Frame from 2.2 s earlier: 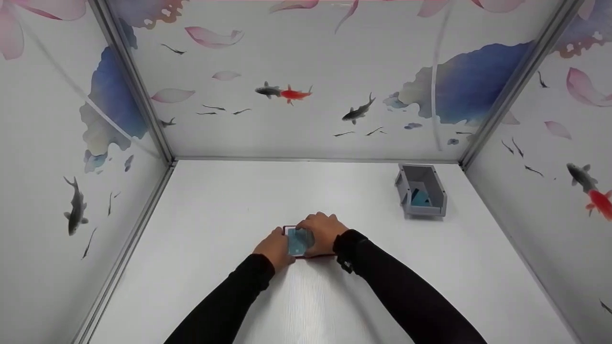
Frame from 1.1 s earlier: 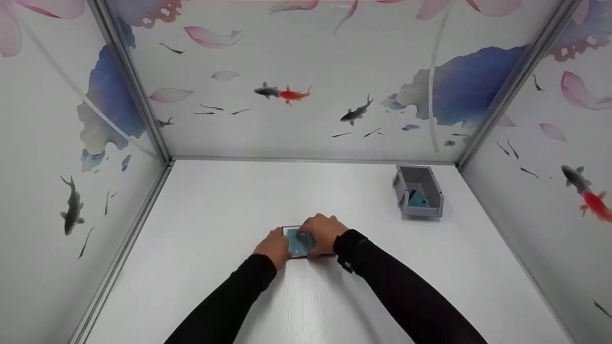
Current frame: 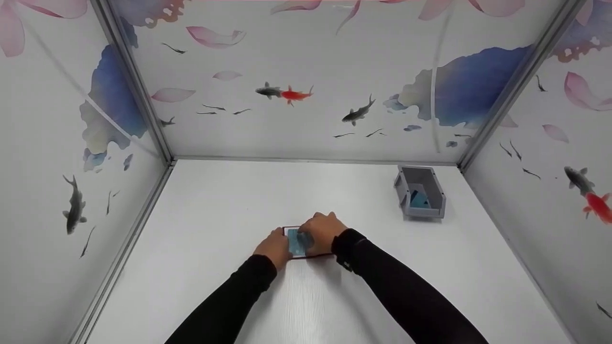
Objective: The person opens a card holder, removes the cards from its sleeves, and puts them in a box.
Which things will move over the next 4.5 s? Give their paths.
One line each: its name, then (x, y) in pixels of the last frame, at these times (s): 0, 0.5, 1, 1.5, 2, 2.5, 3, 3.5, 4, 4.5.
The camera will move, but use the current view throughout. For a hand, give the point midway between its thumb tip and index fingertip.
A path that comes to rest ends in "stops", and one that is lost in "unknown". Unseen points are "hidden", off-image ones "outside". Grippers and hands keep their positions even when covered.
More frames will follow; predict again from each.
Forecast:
teal card: (298, 243) (299, 243) (303, 244) (330, 235) (391, 190) (428, 199) (421, 202) stops
right hand: (308, 245) (308, 238) (316, 232) (347, 228) (407, 195) (442, 202) (434, 207) (420, 201) (349, 231) (330, 247)

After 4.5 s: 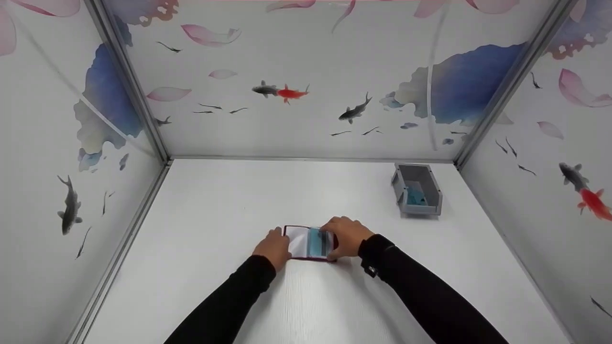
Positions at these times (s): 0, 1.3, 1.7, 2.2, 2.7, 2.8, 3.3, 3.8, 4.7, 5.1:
teal card: (318, 243) (301, 242) (300, 242) (301, 242) (316, 236) (325, 229) (400, 187) (424, 189) (413, 191) (412, 194)
right hand: (328, 245) (308, 243) (308, 244) (309, 244) (324, 235) (333, 229) (403, 189) (430, 193) (420, 195) (418, 201)

